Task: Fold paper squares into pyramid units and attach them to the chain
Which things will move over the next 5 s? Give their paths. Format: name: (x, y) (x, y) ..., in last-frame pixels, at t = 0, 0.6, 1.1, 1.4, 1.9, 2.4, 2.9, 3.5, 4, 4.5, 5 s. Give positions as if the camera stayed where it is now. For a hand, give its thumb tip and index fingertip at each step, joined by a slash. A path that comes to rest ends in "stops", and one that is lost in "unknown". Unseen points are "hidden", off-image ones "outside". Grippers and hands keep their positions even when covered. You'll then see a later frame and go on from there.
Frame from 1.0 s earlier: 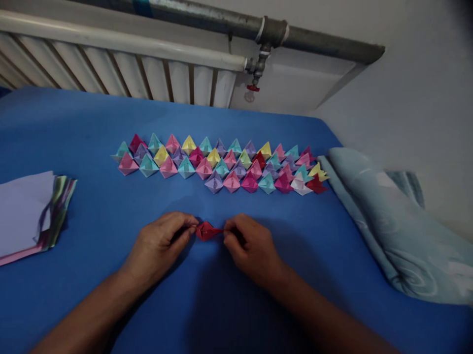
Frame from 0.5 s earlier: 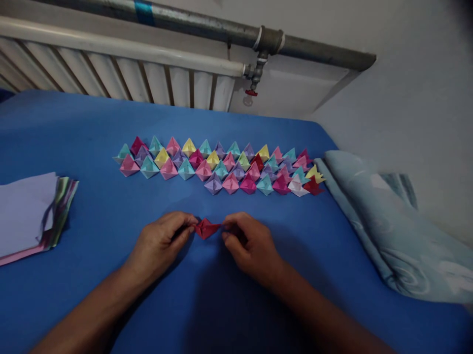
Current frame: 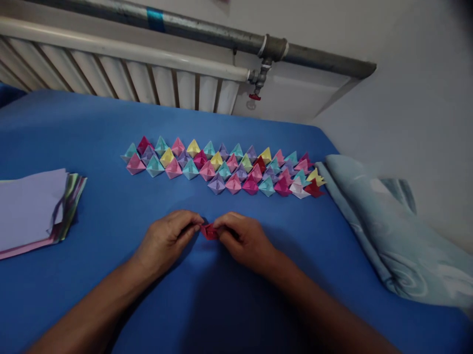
red origami unit: (210, 232) (209, 238) (204, 235) (203, 237) (199, 233) stops
left hand: (197, 224)/(203, 224) (198, 226)/(204, 226) (199, 237)/(194, 233) (196, 235)/(197, 232) (196, 228)/(195, 220) (195, 223)/(200, 224) stops
right hand: (221, 230)/(213, 234) (216, 235)/(204, 242) (212, 230)/(210, 226) (207, 233)/(204, 234) (207, 228)/(203, 234) (206, 225)/(203, 231) (207, 220)/(204, 227) stops

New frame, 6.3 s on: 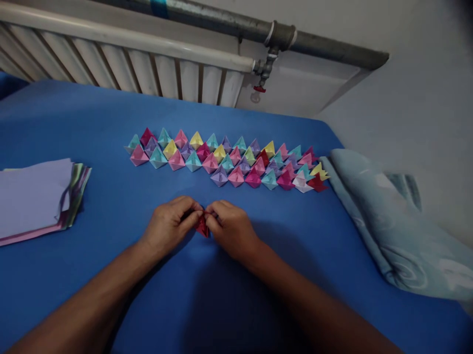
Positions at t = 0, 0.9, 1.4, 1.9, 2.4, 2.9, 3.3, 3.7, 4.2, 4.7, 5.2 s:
red origami unit: (202, 224) (201, 214) (200, 216) (202, 216) (201, 228) (205, 227) stops
left hand: (199, 210)/(201, 217) (193, 207)/(193, 209) (189, 208)/(190, 211) (193, 207)/(190, 208) (196, 215)/(201, 215) (203, 221)/(207, 222) (200, 220)/(205, 222) (200, 218)/(204, 221) (199, 214)/(203, 209) (205, 216)/(208, 209) (200, 217)/(205, 206)
right hand: (209, 214)/(205, 216) (200, 234)/(198, 228) (206, 228)/(202, 229) (214, 222)/(206, 223) (216, 216)/(204, 218) (211, 224)/(209, 204) (211, 219)/(205, 221) (213, 216)/(208, 221) (221, 213)/(217, 207) (214, 236)/(205, 236) (219, 232)/(216, 239)

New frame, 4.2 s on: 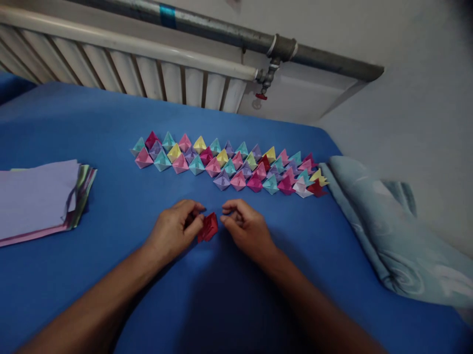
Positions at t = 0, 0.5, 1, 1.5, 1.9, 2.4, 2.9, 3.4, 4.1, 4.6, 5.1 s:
left hand: (202, 216)/(206, 212) (208, 219)/(211, 212) (203, 219)/(208, 209) (205, 221)/(206, 215) (205, 222)/(204, 224) (206, 222)/(203, 226) (197, 238)/(205, 239) (208, 237)/(209, 242) (208, 236)/(206, 244) (208, 235)/(208, 243) (209, 234)/(212, 237)
right hand: (224, 216)/(220, 211) (217, 238)/(208, 239) (221, 235)/(218, 242) (228, 226)/(219, 230) (223, 228)/(210, 228) (222, 229)/(211, 230) (225, 243)/(213, 242) (219, 239)/(209, 241) (215, 236)/(209, 238) (217, 237)/(212, 242) (218, 237)/(215, 243)

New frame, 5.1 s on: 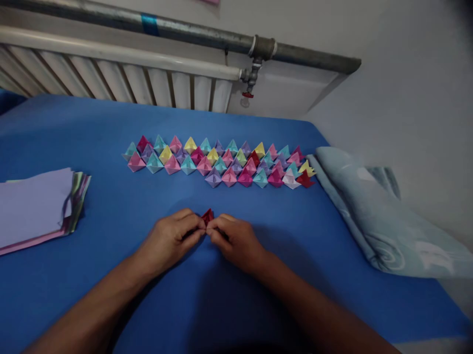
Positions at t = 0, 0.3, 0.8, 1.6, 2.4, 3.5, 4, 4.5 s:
left hand: (201, 229)/(205, 232) (203, 229)/(205, 231) (199, 231)/(200, 236) (198, 234)/(204, 234) (184, 211)/(184, 210) (186, 212)/(191, 212) (189, 211)/(204, 215) (188, 224)/(191, 225)
right hand: (211, 231)/(208, 237) (211, 231)/(208, 237) (210, 232)/(207, 238) (219, 226)/(211, 225) (225, 209)/(221, 212) (210, 215)/(202, 218) (227, 203)/(224, 199) (233, 201)/(229, 197)

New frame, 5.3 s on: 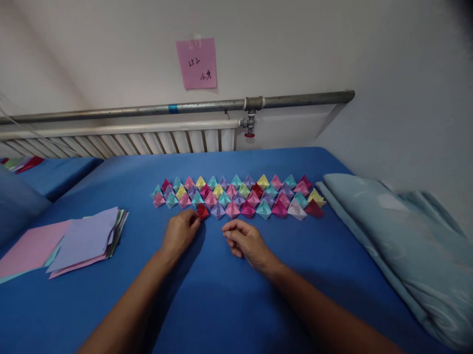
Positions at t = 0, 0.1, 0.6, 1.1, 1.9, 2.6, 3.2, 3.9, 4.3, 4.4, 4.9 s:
red origami unit: (202, 211) (203, 212) (203, 211) (203, 210) (202, 211) (187, 246) (190, 248) (200, 352) outside outside outside
left hand: (198, 218)/(200, 220) (199, 218)/(201, 219) (199, 219)/(200, 219) (202, 215)/(201, 216) (193, 214)/(194, 214) (178, 242)/(181, 246) (185, 256)/(189, 253) outside outside outside outside
right hand: (225, 233)/(224, 230) (225, 233)/(224, 230) (225, 234)/(223, 231) (224, 234)/(223, 232) (222, 232)/(222, 230) (220, 237)/(218, 234) (214, 246)/(210, 249) (211, 352)/(201, 344) outside outside outside

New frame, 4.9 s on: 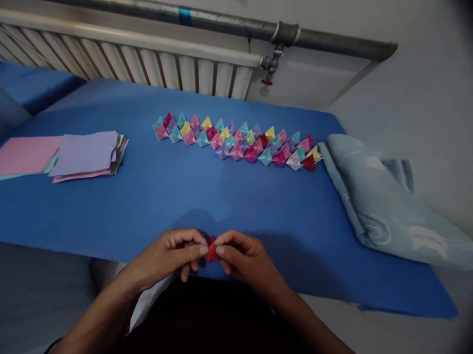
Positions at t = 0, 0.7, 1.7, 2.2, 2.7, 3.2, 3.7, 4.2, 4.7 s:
left hand: (210, 247)/(207, 257) (208, 241)/(205, 252) (212, 241)/(208, 248) (212, 246)/(208, 251) (211, 244)/(210, 252) (211, 245)/(209, 249) (210, 244)/(210, 243) (211, 243)/(211, 247) (210, 244)/(209, 248)

